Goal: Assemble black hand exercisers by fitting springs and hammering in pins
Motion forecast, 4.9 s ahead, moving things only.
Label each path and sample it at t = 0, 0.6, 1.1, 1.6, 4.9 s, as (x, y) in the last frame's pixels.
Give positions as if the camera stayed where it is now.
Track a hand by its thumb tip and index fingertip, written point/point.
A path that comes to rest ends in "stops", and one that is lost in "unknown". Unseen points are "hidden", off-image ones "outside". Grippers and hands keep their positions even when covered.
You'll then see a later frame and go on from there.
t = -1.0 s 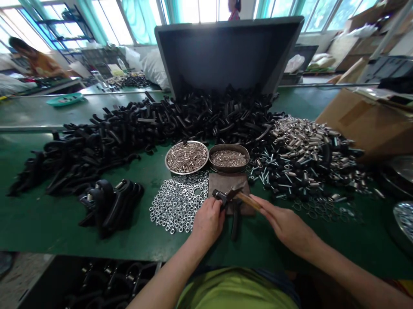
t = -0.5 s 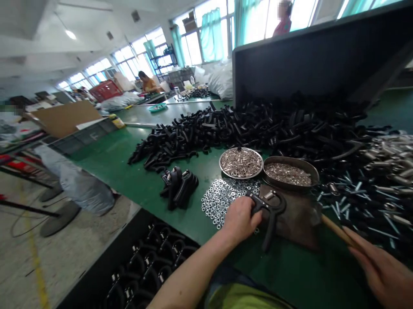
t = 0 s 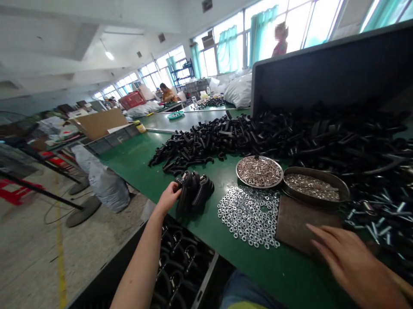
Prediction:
stack of black hand exercisers: (196, 192) (190, 189) (194, 186) (194, 185) (111, 294)
left hand: (183, 187)/(180, 188) (185, 183)/(184, 179) (188, 181)/(189, 177) (192, 180)/(188, 183) (121, 267)/(123, 278)
right hand: (303, 238)/(295, 224) (204, 195)/(201, 181) (208, 186)/(203, 181) (203, 187)/(204, 185) unknown

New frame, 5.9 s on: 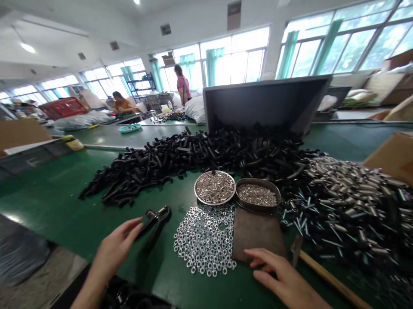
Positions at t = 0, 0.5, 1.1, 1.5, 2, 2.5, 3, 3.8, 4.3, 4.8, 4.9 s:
black exerciser handle with adjuster slot: hidden hidden (220, 185) (218, 225) (224, 216) (222, 218) (235, 248) (264, 276) (274, 280) (270, 263) (276, 264)
steel coil spring: hidden hidden hidden (315, 212) (279, 240) (278, 248) (272, 256) (277, 248) (282, 255) (279, 248) (286, 249)
left hand: (144, 231)/(144, 225) (262, 165)/(256, 162) (230, 189)/(223, 179) (214, 224)/(219, 220) (217, 217)/(221, 211) (213, 217)/(218, 214) (262, 254)/(254, 248) (282, 269)/(271, 261) (302, 305)/(286, 286) (280, 256)/(276, 265) (279, 246)/(285, 268)
right hand: (257, 272)/(244, 254) (312, 232)/(299, 230) (339, 217)/(323, 210) (317, 207)/(319, 212) (280, 240)/(277, 238) (279, 247)/(274, 244) (271, 262)/(267, 255) (273, 253)/(270, 245) (278, 258)/(277, 256) (347, 273)/(347, 278) (335, 263)/(328, 265)

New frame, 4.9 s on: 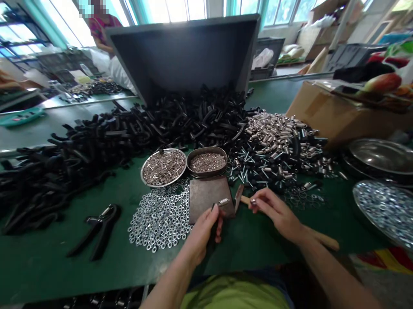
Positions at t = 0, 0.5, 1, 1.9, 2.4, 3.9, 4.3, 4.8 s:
black exerciser handle with adjuster slot: (216, 218) (224, 206) (200, 212) (185, 209) (193, 217) (207, 207) stops
steel coil spring: (223, 203) (228, 197) (201, 191) (179, 189) (186, 196) (211, 193) stops
left hand: (216, 204)/(225, 216) (230, 200)/(232, 209) (199, 194)/(208, 203) (181, 193)/(184, 202) (190, 203)/(193, 207) (215, 216)/(205, 199) (213, 216)/(205, 201) (215, 216)/(209, 195)
right hand: (255, 199)/(252, 202) (230, 201)/(226, 200) (235, 181)/(227, 181) (190, 201)/(198, 201) (202, 204)/(197, 201) (176, 167)/(175, 170) (206, 191)/(208, 196) (211, 180)/(210, 183)

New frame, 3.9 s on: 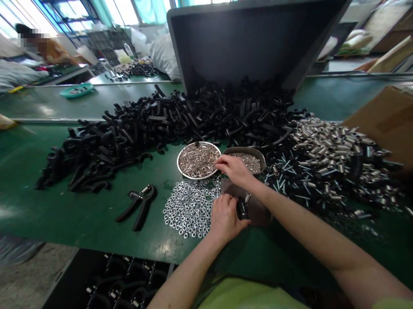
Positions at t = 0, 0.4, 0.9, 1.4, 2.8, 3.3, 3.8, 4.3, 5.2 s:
wooden-handled hammer: (327, 244) (327, 244) (327, 244) (327, 244) (327, 244) (339, 246) (308, 228) (332, 249) (338, 246)
black exerciser handle with adjuster slot: (241, 210) (241, 211) (242, 213) (243, 213) (240, 215) (238, 213) (237, 211) (235, 208) (259, 233)
steel coil spring: (247, 197) (248, 198) (250, 198) (249, 199) (247, 201) (251, 208) (251, 205) (245, 200) (263, 203)
left hand: (249, 221)/(239, 202) (247, 222)/(239, 204) (249, 222)/(245, 199) (248, 222)/(245, 199) (247, 225)/(243, 202) (244, 224)/(237, 206) (244, 224)/(237, 205) (248, 217)/(235, 202) (150, 155)/(145, 151)
right hand: (217, 165)/(215, 167) (242, 195)/(244, 200) (248, 184)/(246, 187) (246, 165)/(246, 168) (249, 204)/(252, 207) (300, 224)/(296, 218) (288, 219)/(275, 206) (294, 226)/(291, 212) (256, 213)/(253, 210)

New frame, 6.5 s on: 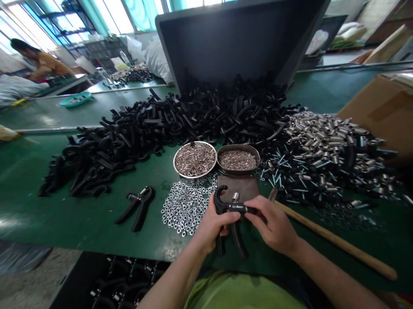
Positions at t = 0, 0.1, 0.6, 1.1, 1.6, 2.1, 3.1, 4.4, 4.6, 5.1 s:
wooden-handled hammer: (326, 233) (326, 233) (326, 233) (326, 233) (326, 233) (326, 233) (326, 233) (278, 210) (299, 231) (278, 232)
black exerciser handle with adjuster slot: (237, 230) (238, 229) (245, 235) (240, 219) stops
black hooked exerciser handle: (219, 213) (218, 207) (224, 219) (222, 211) (224, 207) (224, 207) (227, 206) (229, 200) (226, 203) (225, 203)
left hand: (239, 214)/(226, 193) (239, 216)/(220, 186) (244, 229)/(227, 196) (230, 194)/(228, 180) (199, 164)/(200, 166) (200, 161)/(198, 164) (232, 197)/(232, 199) (235, 201)/(235, 202) (229, 209)/(229, 197) (225, 210)/(226, 206)
right hand: (247, 211)/(243, 205) (249, 202)/(245, 204) (234, 209)/(238, 214) (236, 192)/(241, 195) (207, 160)/(205, 163) (236, 178)/(231, 179) (232, 190)/(230, 190) (261, 196)/(251, 187) (283, 207)/(274, 200) (260, 216)/(248, 202)

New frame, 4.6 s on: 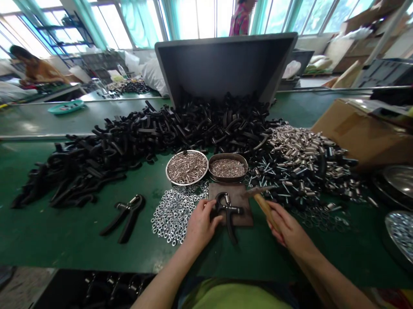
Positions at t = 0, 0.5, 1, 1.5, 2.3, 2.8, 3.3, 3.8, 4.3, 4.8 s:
wooden-handled hammer: (281, 232) (262, 233) (285, 240) (263, 219) stops
black exerciser handle with adjuster slot: (230, 223) (230, 225) (229, 223) (213, 214) (217, 213) (217, 213) (217, 213) (217, 213) (217, 217) hidden
black hooked exerciser handle: (216, 209) (216, 210) (217, 205) (230, 218) (234, 216) stops
left hand: (220, 216)/(219, 204) (216, 216)/(216, 212) (214, 216)/(220, 204) (230, 220)/(229, 212) (226, 173)/(226, 173) (223, 169)/(224, 170) (225, 167)/(226, 168) (224, 177)/(221, 179) (230, 206)/(227, 208) (232, 205)/(224, 206)
right hand: (268, 211)/(261, 206) (248, 220)/(236, 208) (267, 225)/(258, 210) (246, 180)/(245, 183) (233, 170)/(235, 166) (239, 168)/(236, 168) (232, 190)/(230, 191) (230, 192)/(228, 193) stops

